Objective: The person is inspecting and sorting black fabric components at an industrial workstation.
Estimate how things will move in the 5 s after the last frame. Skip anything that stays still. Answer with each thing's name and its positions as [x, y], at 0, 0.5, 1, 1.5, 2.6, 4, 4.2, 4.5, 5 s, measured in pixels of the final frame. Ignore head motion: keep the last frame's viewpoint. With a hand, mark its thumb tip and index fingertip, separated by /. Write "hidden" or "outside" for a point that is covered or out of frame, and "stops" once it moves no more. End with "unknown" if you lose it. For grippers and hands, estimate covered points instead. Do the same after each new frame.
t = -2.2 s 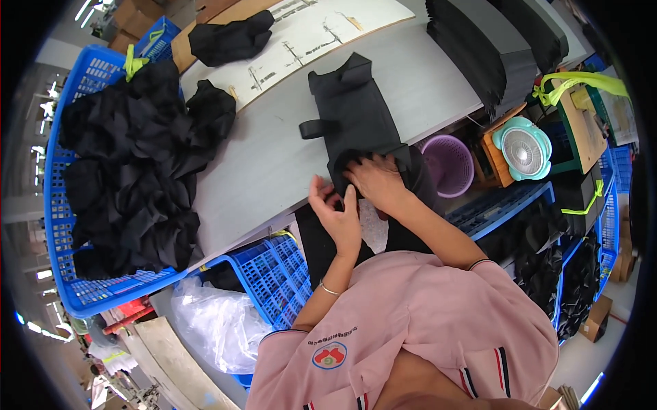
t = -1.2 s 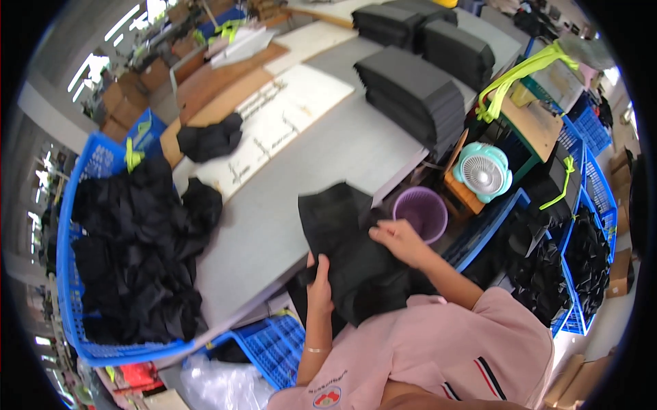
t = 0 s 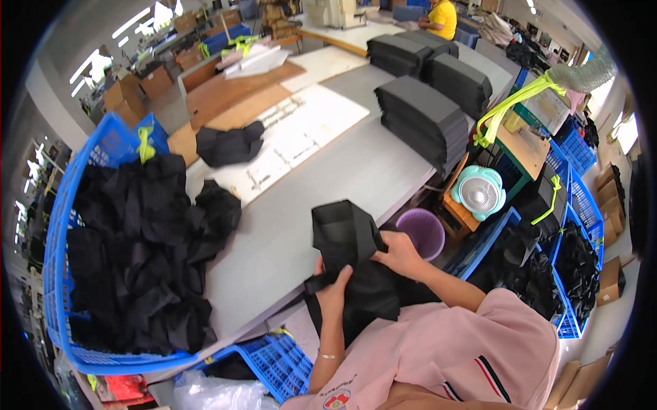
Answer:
black fabric sleeve with strap loop: [354, 264] [356, 271] [382, 283] [385, 281] [409, 273] hidden hidden hidden hidden
black fabric sleeve with strap loop: [229, 145] [229, 145] [229, 145] [229, 145] [229, 145] [229, 145] [229, 145] [229, 145] [246, 136]
left hand: [347, 268]/[329, 252] [344, 274]/[336, 265] [366, 284]/[365, 266] [360, 280]/[372, 269] [390, 274]/[390, 271] unknown
right hand: [371, 251]/[373, 242] [374, 249]/[381, 246] [394, 253]/[394, 253] [403, 288]/[391, 276] [447, 302]/[440, 301] [477, 272]/[486, 259] [443, 268]/[449, 254] [436, 272]/[436, 257] [438, 271]/[437, 257]

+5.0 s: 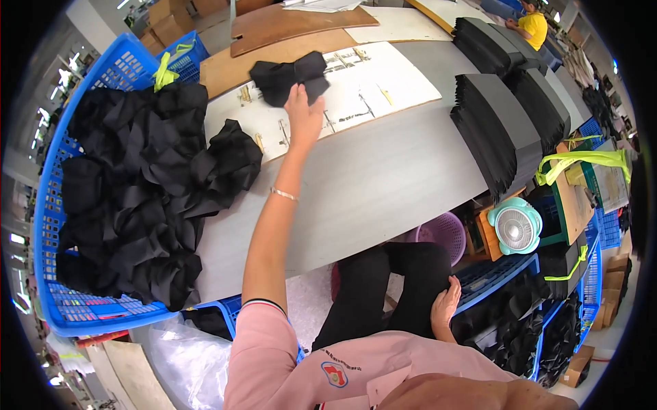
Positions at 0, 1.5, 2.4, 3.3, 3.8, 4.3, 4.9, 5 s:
black fabric sleeve with strap loop: [289, 79] [379, 257] [443, 293] [440, 305] [455, 270] [368, 269] [402, 315] [407, 324]
left hand: [321, 103]/[300, 89] [394, 308]/[394, 299] [434, 343]/[437, 335] [411, 277]/[398, 253] [425, 299]/[424, 295] [335, 190]/[338, 200] [383, 260]/[393, 269] [393, 284]/[403, 286]
right hand: [446, 293]/[451, 278] [407, 284]/[403, 276] [424, 296]/[428, 283] [428, 296]/[427, 276] [426, 259]/[429, 251] [396, 331]/[390, 328] [429, 276]/[424, 278] [429, 281]/[425, 288]

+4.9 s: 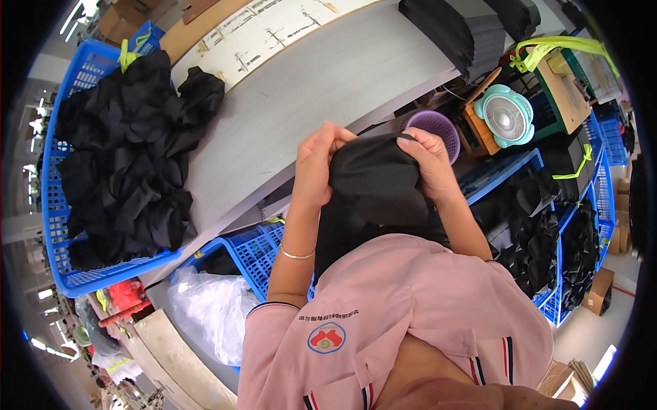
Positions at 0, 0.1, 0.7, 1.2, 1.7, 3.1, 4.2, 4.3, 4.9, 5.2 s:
black fabric sleeve with strap loop: [375, 182] [382, 191] [388, 190] [351, 203] [348, 194] [314, 133] [329, 89] [327, 90] [326, 86] [314, 80]
left hand: [343, 131]/[358, 141] [361, 156]/[375, 158] [368, 198]/[392, 197] [357, 203]/[371, 192] [361, 198]/[355, 176] [290, 151]/[302, 134] [320, 113]/[318, 103] [322, 113]/[318, 103] [316, 112]/[314, 105] [277, 113]/[273, 108]
right hand: [398, 141]/[393, 145] [397, 144]/[396, 154] [350, 195]/[349, 198] [396, 160]/[395, 148] [399, 140]/[388, 148] [389, 113]/[384, 102] [345, 102]/[348, 95] [342, 102]/[345, 97] [329, 102]/[327, 106] [354, 86]/[358, 79]

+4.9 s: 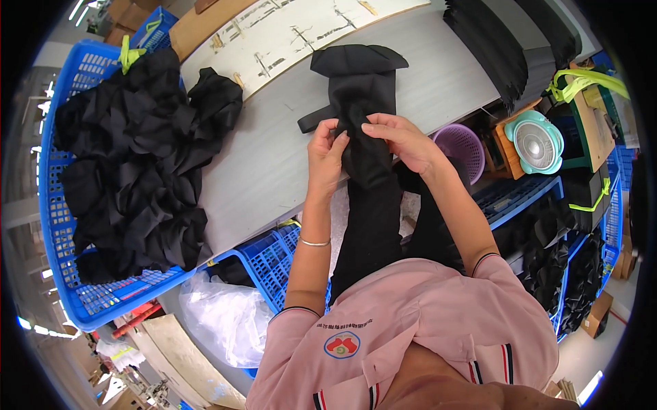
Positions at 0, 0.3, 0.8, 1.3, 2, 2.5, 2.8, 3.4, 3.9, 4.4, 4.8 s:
black fabric sleeve with strap loop: [361, 105] [348, 96] [356, 80] [348, 88] [358, 83] [355, 83] [355, 83] [355, 83] [355, 83] [355, 83] [396, 90]
dark gray foam sheet: hidden hidden [525, 27] [525, 27] [514, 26] [502, 29] [450, 131] [429, 206] [405, 199] [417, 183] [415, 174]
left hand: [348, 134]/[346, 125] [304, 133]/[300, 127] [331, 145]/[299, 131] [326, 144]/[299, 116] [350, 123]/[329, 107] [381, 176]/[384, 163] [419, 172]/[447, 174] [434, 195]/[444, 176] [407, 195]/[432, 190] [370, 147]/[349, 131] [387, 146]/[403, 134]
right hand: [365, 127]/[361, 129] [393, 109]/[399, 101] [398, 120]/[401, 111] [401, 129]/[409, 122] [506, 38]/[516, 30] [497, 75]/[497, 71] [442, 179]/[447, 173] [462, 242]/[462, 243] [448, 231]/[454, 222] [437, 206]/[438, 181] [425, 188]/[425, 163]

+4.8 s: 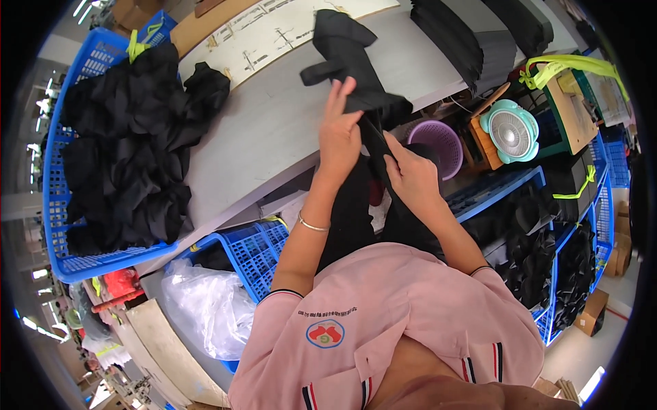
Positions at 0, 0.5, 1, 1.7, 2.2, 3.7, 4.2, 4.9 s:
black fabric sleeve with strap loop: [354, 70] [396, 110] [395, 119] [389, 99] [359, 83] [338, 130] [479, 200] hidden
left hand: [350, 121]/[364, 110] [383, 185]/[373, 140] [385, 184]/[393, 140] [358, 167]/[346, 136] [357, 162]/[364, 162] [335, 126]/[328, 90] [292, 103]/[273, 89] [307, 114]/[290, 99]
right hand: [390, 161]/[389, 138] [410, 126]/[401, 113] [414, 134]/[401, 126] [375, 136]/[382, 116] [349, 141]/[346, 122] [360, 151]/[371, 138] [478, 228]/[474, 226] [494, 332]/[494, 335]

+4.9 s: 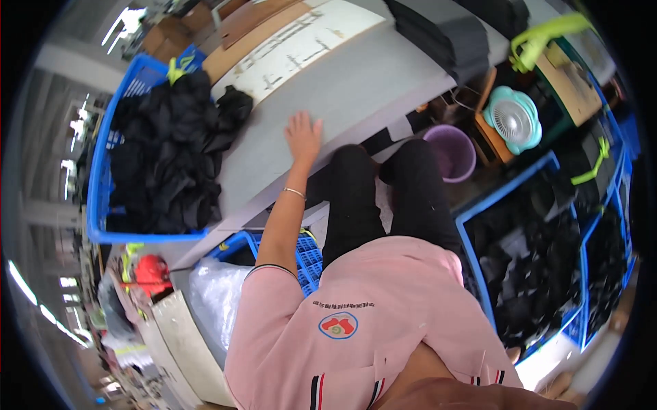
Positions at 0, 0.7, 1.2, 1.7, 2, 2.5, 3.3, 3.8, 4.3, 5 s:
black fabric sleeve: [234, 107] [242, 89] [318, 111] [350, 117] [365, 133] [371, 136] [357, 151] [374, 189] [368, 194] [376, 222]
left hand: [320, 123]/[305, 113] [244, 97]/[239, 97] [307, 150]/[284, 131] [360, 145]/[359, 133] [395, 179]/[397, 167] [347, 139]/[352, 136] [345, 138]/[343, 135] [353, 166]/[374, 162] [359, 182]/[376, 169] [393, 231]/[414, 213]
right hand: [525, 339]/[525, 343] [489, 175]/[493, 162] [357, 147]/[351, 136] [365, 152]/[365, 145] [361, 136]/[355, 127] [360, 123]/[354, 119] [377, 149]/[367, 136] [352, 143]/[365, 157] [387, 147]/[377, 166] [333, 206]/[338, 207]

